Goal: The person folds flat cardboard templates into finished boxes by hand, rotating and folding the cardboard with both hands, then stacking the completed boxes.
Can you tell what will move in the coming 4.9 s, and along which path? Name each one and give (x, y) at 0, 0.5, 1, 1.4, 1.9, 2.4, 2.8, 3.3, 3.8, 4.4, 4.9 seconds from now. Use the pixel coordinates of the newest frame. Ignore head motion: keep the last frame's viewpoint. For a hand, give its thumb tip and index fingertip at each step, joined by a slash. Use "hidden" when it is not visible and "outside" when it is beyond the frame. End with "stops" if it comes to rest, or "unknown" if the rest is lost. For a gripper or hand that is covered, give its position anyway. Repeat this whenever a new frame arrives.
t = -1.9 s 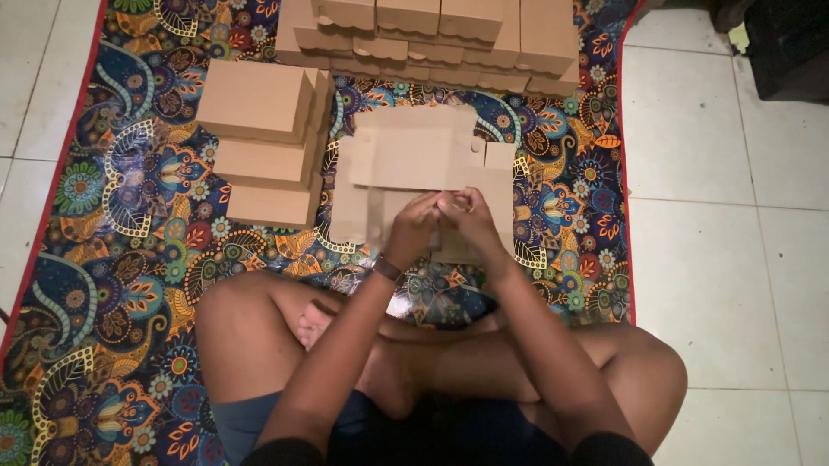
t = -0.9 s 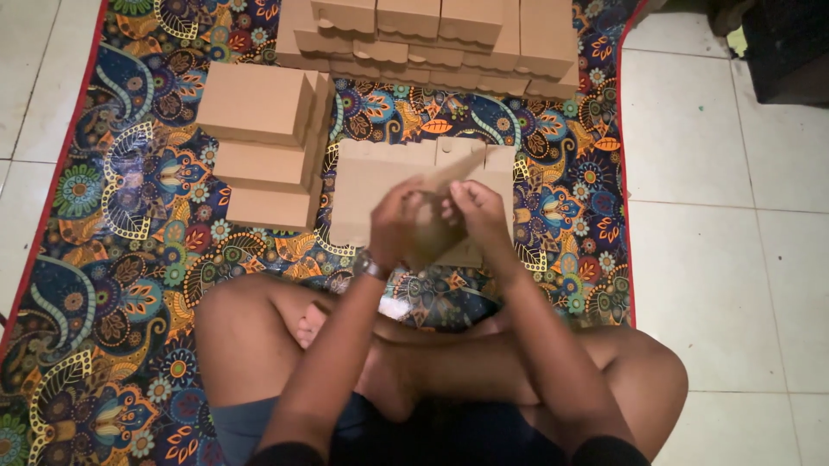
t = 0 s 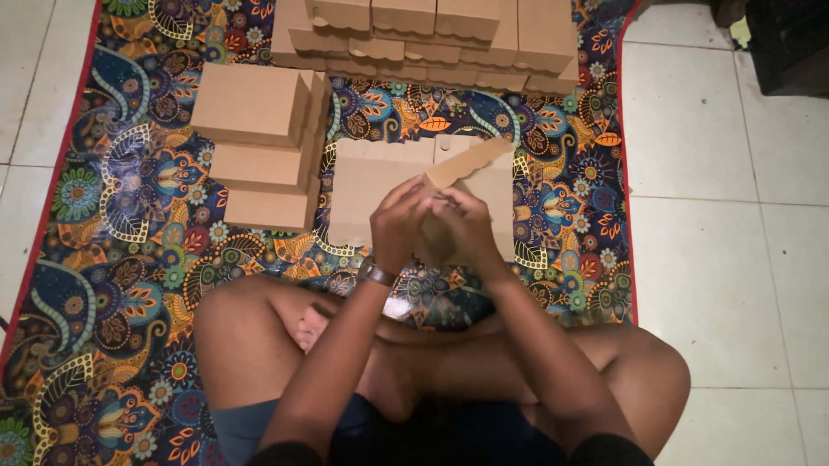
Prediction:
brown cardboard box with scalloped lid: (440, 214) (439, 214) (450, 205) (441, 208) (422, 210) (415, 211) (411, 201) (409, 198) (415, 197) (443, 201) (438, 193)
left hand: (431, 198)/(432, 192) (418, 194)/(410, 175) (409, 193)/(401, 167) (397, 186)/(386, 166) (393, 181)/(359, 165) (428, 197)/(418, 201) (441, 213)/(436, 196) (430, 204)/(427, 187) (462, 220)/(441, 186) (400, 185)/(381, 150) (391, 191)/(396, 167)
right hand: (440, 206)/(438, 193) (443, 190)/(435, 192) (492, 171)/(501, 154) (486, 171)/(485, 173) (475, 179)/(470, 181) (449, 193)/(445, 190) (435, 197)/(439, 197) (441, 195)/(437, 192) (433, 202)/(454, 174) (475, 206)/(479, 171) (486, 193)/(470, 167)

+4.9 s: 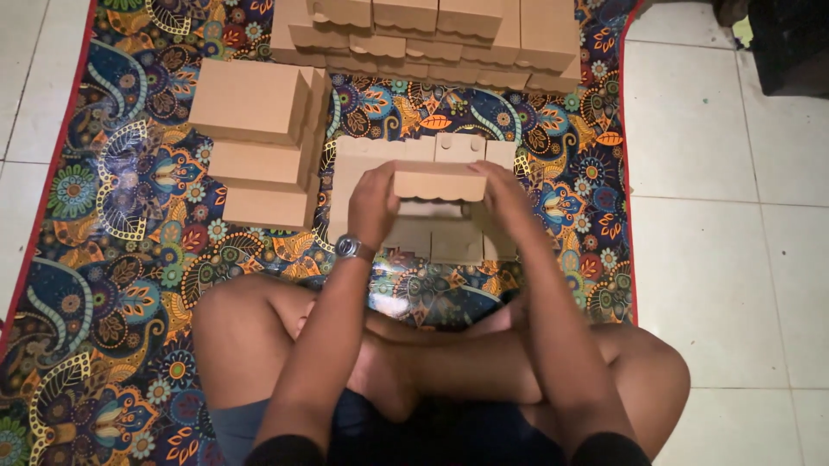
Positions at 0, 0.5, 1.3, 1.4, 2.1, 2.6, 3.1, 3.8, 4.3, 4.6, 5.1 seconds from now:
brown cardboard box with scalloped lid: (438, 190) (429, 190) (431, 190) (429, 189) (437, 146) outside outside outside (528, 1) stops
left hand: (390, 188)/(396, 165) (382, 200)/(392, 183) (402, 215)/(393, 184) (407, 206)/(389, 182) (397, 167)/(371, 136) (416, 177)/(410, 153) (424, 176)/(422, 163) (422, 180)/(419, 167) (387, 186)/(379, 164) (309, 253)/(297, 225) (224, 352)/(167, 306)
right hand: (486, 191)/(471, 165) (467, 205)/(457, 188) (464, 205)/(448, 181) (458, 208)/(443, 183) (469, 188)/(462, 163) (551, 50)/(559, 13) (543, 45)/(550, 8) (540, 51)/(552, 3) (556, 253)/(555, 228) (639, 345)/(652, 331) (675, 398)/(712, 367)

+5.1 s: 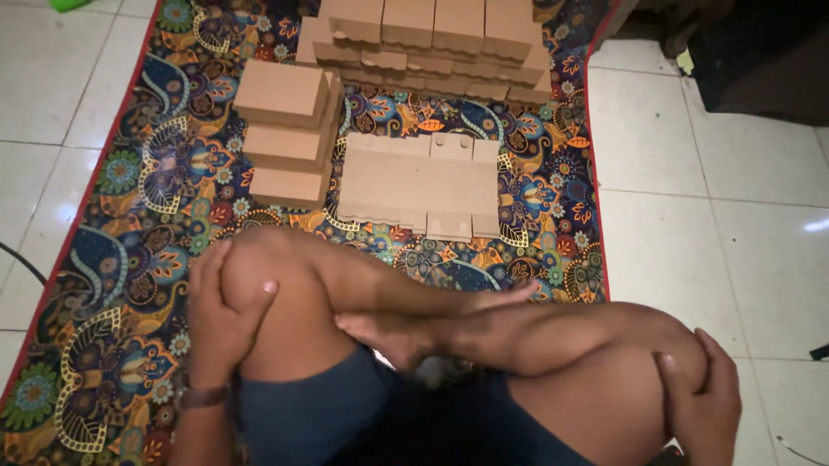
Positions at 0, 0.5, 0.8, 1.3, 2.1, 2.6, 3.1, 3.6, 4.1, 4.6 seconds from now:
flat cardboard box template: (420, 184) (420, 184) (420, 184) (420, 184) (420, 184) (439, 179) (448, 180) (451, 177) (450, 177) (449, 146)
left hand: (272, 291)/(232, 245) (304, 338)/(269, 272) (309, 284)/(276, 234) (410, 248)/(409, 222) (423, 231)/(424, 204) (444, 229)/(445, 200) (456, 249)/(462, 237) (461, 257)/(469, 238) (462, 265)/(463, 236) (457, 268)/(458, 233)
right hand: (665, 363)/(700, 337) (622, 382)/(631, 308) (608, 323)/(611, 276) (493, 240)/(497, 208) (477, 223)/(479, 221) (478, 207)/(479, 213) (472, 233)/(472, 225) (474, 212)/(481, 213) (482, 211)/(483, 208) (520, 166)/(520, 174)

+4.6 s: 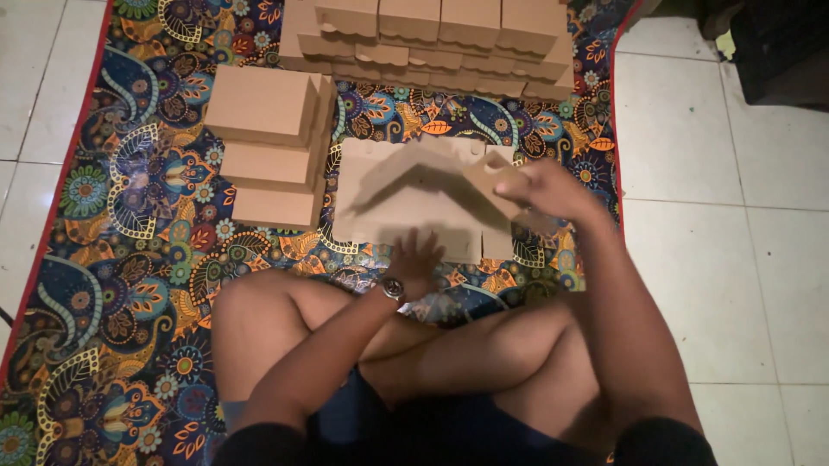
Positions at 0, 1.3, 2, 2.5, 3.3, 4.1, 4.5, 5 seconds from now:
flat cardboard box template: (427, 175) (433, 147) (430, 185) stops
left hand: (442, 286)/(442, 247) (415, 210)/(401, 185) (382, 216)/(379, 203) (419, 242)/(424, 235) (435, 264)/(438, 232) (434, 258)/(437, 228) (412, 250)/(418, 221) (402, 225)/(405, 197)
right hand: (507, 187)/(507, 194) (497, 167)/(498, 167) (467, 239)/(478, 236) (455, 255)/(445, 238) (468, 217)/(471, 215) (450, 248)/(442, 242) (434, 237)/(433, 232) (440, 259)/(420, 253)

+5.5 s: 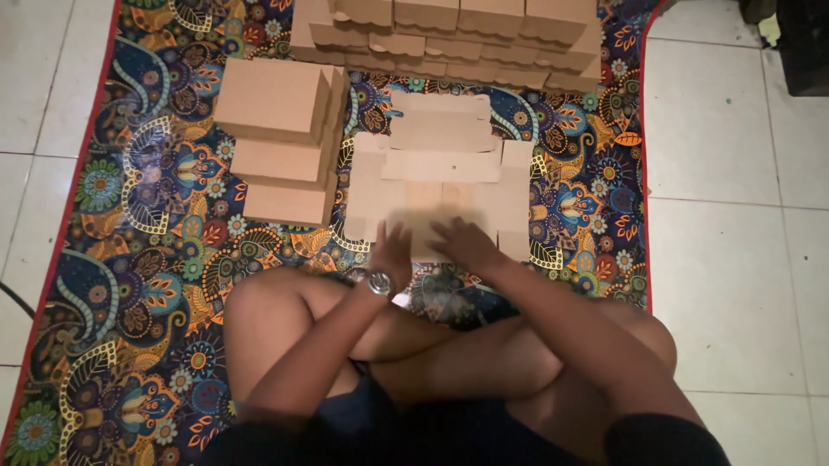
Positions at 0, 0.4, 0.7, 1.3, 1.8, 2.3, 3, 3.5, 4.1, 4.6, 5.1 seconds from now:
flat cardboard box template: (440, 176) (434, 206) (436, 194) (436, 201) (428, 206) (428, 231) (432, 247) (432, 243) (436, 245) (437, 235) (437, 196)
left hand: (405, 261)/(405, 234) (413, 231)/(405, 230) (398, 210)/(375, 201) (398, 204)/(396, 194) (423, 217)/(403, 212) (403, 221)/(400, 223) (409, 207)/(413, 202) (410, 211)/(408, 209) (406, 206)/(412, 181) (406, 196)/(404, 170) (424, 254)/(427, 251)
right hand: (450, 249)/(432, 244) (455, 259)/(445, 244) (475, 188)/(480, 186) (471, 195)/(472, 190) (440, 217)/(453, 215) (466, 224)/(458, 222) (462, 223)/(463, 221) (459, 205)/(459, 200) (463, 200)/(462, 181) (470, 205)/(472, 179) (449, 250)/(438, 233)

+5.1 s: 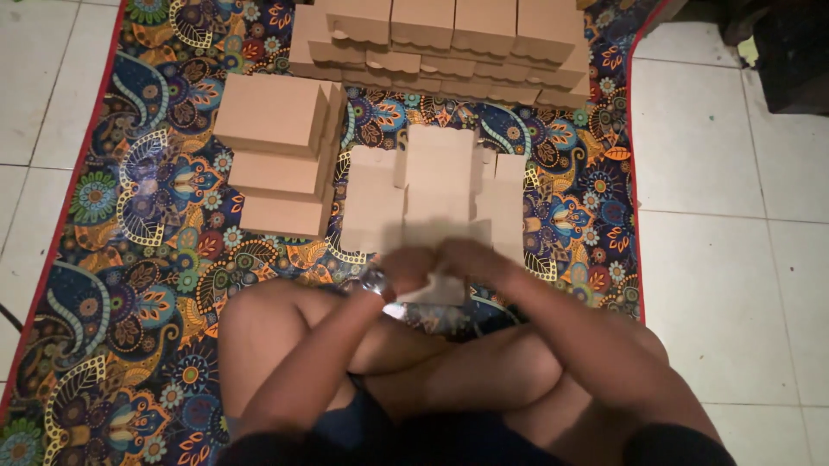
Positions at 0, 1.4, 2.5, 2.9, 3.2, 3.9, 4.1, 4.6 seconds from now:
flat cardboard box template: (437, 214) (442, 202) (446, 202) (447, 200) (442, 204) (443, 235) (442, 237) (434, 240)
left hand: (423, 271)/(426, 268) (416, 247)/(429, 231) (412, 223)/(424, 203) (427, 249)/(426, 207) (426, 251)/(423, 202) (405, 216)/(378, 191) (407, 205)/(379, 188) (396, 181)/(397, 170)
right hand: (449, 267)/(438, 249) (452, 237)/(446, 224) (464, 218)/(459, 210) (454, 252)/(457, 207) (455, 246)/(455, 209) (484, 213)/(489, 199) (475, 202)/(475, 198) (471, 185)/(476, 160)

